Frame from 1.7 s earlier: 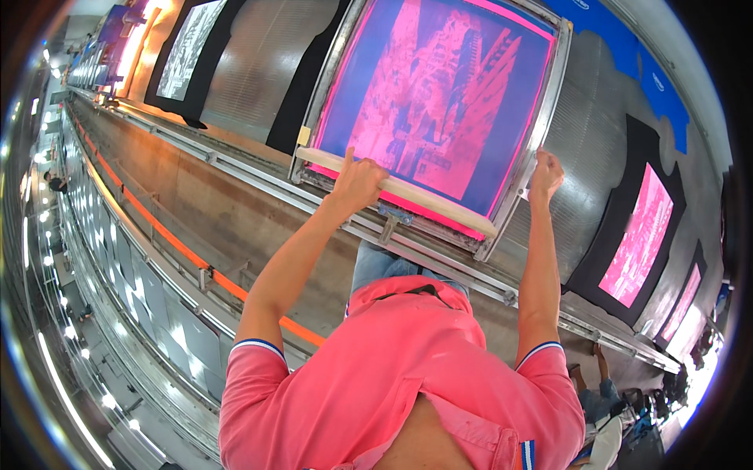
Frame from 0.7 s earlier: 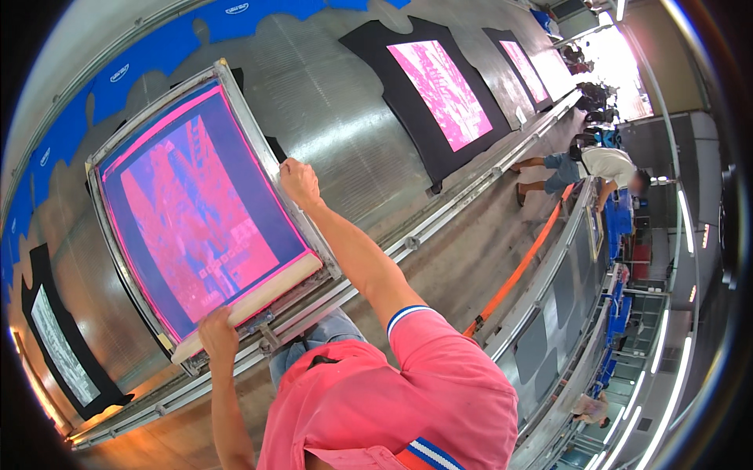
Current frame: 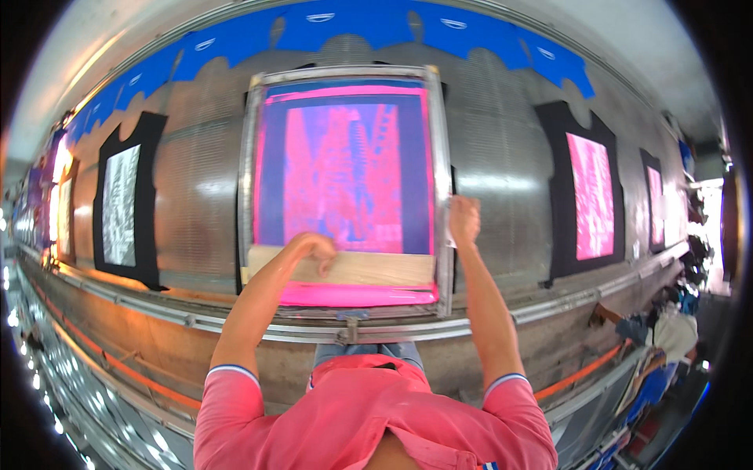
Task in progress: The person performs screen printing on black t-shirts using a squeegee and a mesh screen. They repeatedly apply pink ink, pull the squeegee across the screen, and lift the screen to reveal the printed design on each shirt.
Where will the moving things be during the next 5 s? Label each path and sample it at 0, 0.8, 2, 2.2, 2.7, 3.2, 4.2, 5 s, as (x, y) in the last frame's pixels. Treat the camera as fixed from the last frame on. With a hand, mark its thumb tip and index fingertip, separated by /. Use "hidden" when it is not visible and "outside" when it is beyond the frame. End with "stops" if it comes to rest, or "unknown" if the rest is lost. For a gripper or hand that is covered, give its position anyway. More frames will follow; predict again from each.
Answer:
wooden squeegee: (341, 267) (347, 90) (347, 308) (350, 306) (346, 91) (343, 128) (351, 293) (348, 301)
left hand: (323, 269)/(327, 267) (288, 98)/(293, 93) (287, 311)/(293, 297) (284, 303)/(291, 288) (284, 101)/(287, 97) (280, 139)/(288, 130) (295, 299)/(293, 283) (330, 309)/(334, 292)
right hand: (462, 197)/(462, 199) (419, 93)/(417, 89) (419, 311)/(411, 296) (430, 304)/(418, 289) (421, 91)/(412, 87) (423, 130)/(410, 120) (435, 234)/(448, 210) (463, 198)/(463, 196)

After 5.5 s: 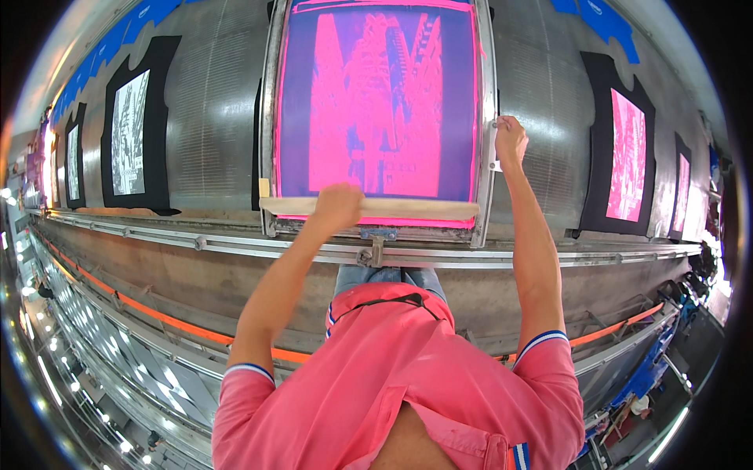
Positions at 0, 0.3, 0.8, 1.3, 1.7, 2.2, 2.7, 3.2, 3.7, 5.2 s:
metal-framed mesh printing screen: (376, 101) (377, 100) (382, 105) (384, 103) (376, 101) (361, 96) (240, 77) (157, 110) (147, 119) (139, 125)
wooden squeegee: (371, 209) (362, 186) (376, 6) (376, 22) (366, 174) (348, 230) (226, 209) (149, 212) (139, 211) (126, 210)
left hand: (351, 213)/(352, 207) (337, 186)/(344, 185) (355, 6)/(358, 7) (363, 28)/(369, 24) (356, 179)/(362, 164) (344, 238)/(347, 218) (213, 219)/(213, 207) (134, 219)/(137, 208) (127, 215)/(129, 206) (122, 211)/(126, 202)
right hand: (502, 122)/(499, 121) (504, 122)/(502, 121) (506, 135)/(505, 133) (507, 135)/(506, 134) (503, 112)/(507, 118) (510, 101)/(515, 106) (347, 69)/(356, 63) (179, 125)/(191, 120) (168, 127)/(177, 124) (156, 141)/(161, 134)

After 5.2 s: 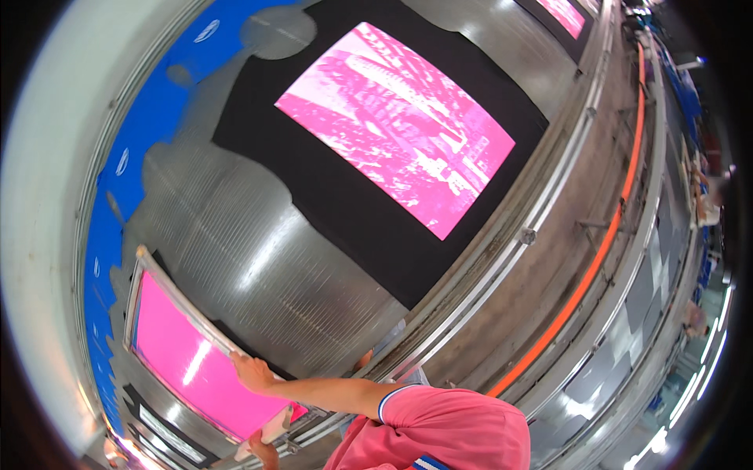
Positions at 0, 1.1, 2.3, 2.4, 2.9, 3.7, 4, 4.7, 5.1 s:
wooden squeegee: (266, 432) (270, 425) (162, 330) (157, 325) (162, 339) (277, 429) (277, 437) (147, 322) (205, 382)
left hand: (263, 436)/(258, 426) (272, 430)/(266, 424) (161, 349)/(159, 345) (155, 346)/(153, 343) (156, 362)/(152, 352) (261, 441)/(253, 434) (258, 448)/(252, 439) (142, 350)/(140, 342) (197, 403)/(191, 390)
right hand: (237, 362)/(235, 352) (240, 351)/(239, 342) (174, 303)/(171, 296) (168, 296)/(166, 289) (170, 309)/(166, 304) (305, 413)/(291, 410) (307, 423)/(293, 416) (156, 281)/(154, 275) (223, 359)/(212, 353)

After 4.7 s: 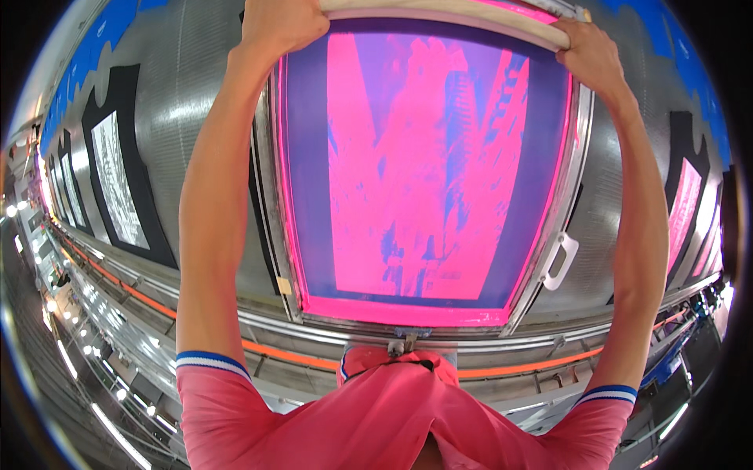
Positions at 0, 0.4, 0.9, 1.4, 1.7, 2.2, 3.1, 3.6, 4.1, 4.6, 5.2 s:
metal-framed mesh printing screen: (421, 164) (421, 164) (421, 164) (421, 164) (419, 166) (417, 170) (425, 165) (427, 176) (426, 193) (406, 198) (241, 215)
wooden squeegee: (433, 9) (423, 189) (405, 311) (405, 301) (405, 305) (404, 306) (411, 196) outside (419, 175) (402, 326) (281, 323)
left hand: (318, 13)/(326, 2) (311, 191)/(328, 162) (322, 304)/(331, 290) (381, 309)/(385, 292) (383, 313)/(387, 295) (383, 310)/(386, 294) (354, 205)/(363, 185) outside (392, 183)/(404, 167) (392, 326)/(397, 312) (270, 326)/(268, 319)
right hand: (571, 49)/(551, 28) (541, 213)/(525, 186) (484, 318)/(479, 303) (567, 212)/(572, 199) (566, 211)/(563, 202) (568, 210)/(566, 200) (570, 223)/(568, 215) (574, 234)/(574, 227) (580, 217)/(578, 215) (592, 200)/(589, 192) (513, 256)/(524, 234)

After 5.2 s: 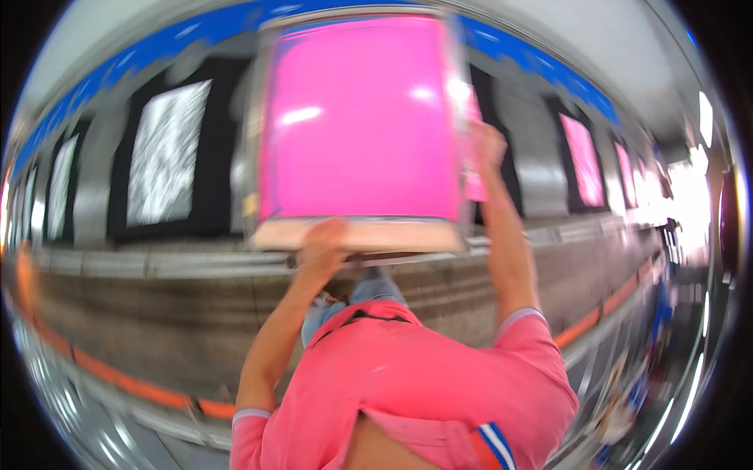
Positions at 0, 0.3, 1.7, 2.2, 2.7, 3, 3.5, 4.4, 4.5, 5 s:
metal-framed mesh printing screen: (359, 127) (263, 126) (183, 151) (184, 151) (183, 159) (200, 159) (215, 129) (176, 149) (177, 146) (182, 157)
wooden squeegee: (356, 235) (255, 247) (164, 246) (169, 239) (170, 237) (176, 233) (160, 220) (164, 249) (165, 250) (166, 243)
left hand: (341, 250)/(345, 232) (217, 252)/(230, 235) (142, 247)/(149, 238) (158, 241)/(164, 233) (168, 241)/(169, 241) (179, 234)/(180, 234) (154, 234)/(160, 225) (149, 252)/(153, 243) (148, 252)/(153, 242) (146, 244)/(152, 236)
right hand: (476, 131)/(476, 130) (347, 121)/(355, 125) (233, 150)/(246, 149) (272, 145)/(276, 148) (273, 135)/(276, 141) (291, 130)/(295, 139) (307, 114)/(313, 122) (248, 145)/(255, 153) stops

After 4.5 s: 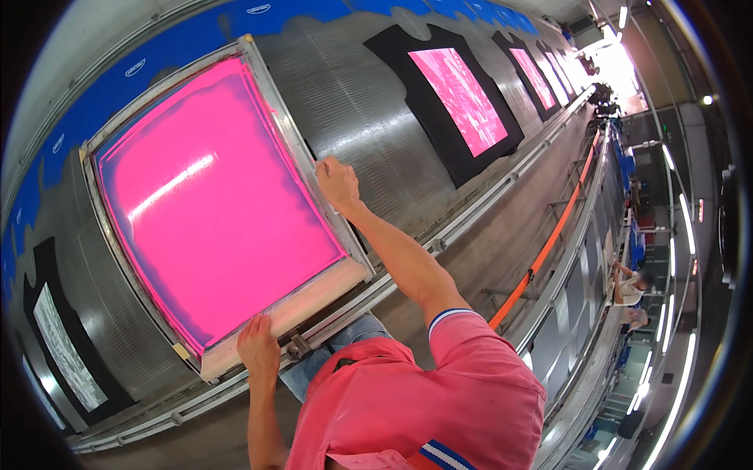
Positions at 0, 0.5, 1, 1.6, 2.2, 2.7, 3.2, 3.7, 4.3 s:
metal-framed mesh printing screen: (215, 206) (223, 216) (215, 221) (215, 221) (215, 221) (215, 221) (197, 231) (159, 29) (157, 0)
wooden squeegee: (286, 317) (275, 311) (263, 333) (279, 349) (193, 285) (150, 457) outside outside outside
left hand: (266, 335)/(266, 321) (255, 330)/(255, 317) (246, 346)/(242, 330) (268, 369)/(260, 340) (225, 348)/(217, 339) (198, 453)/(177, 445) outside outside outside
right hand: (321, 163)/(324, 169) (310, 167)/(317, 172) (362, 215)/(362, 213) (379, 250)/(379, 249) (403, 245)/(397, 246) (310, 329)/(311, 331) (301, 353)/(322, 351) unknown

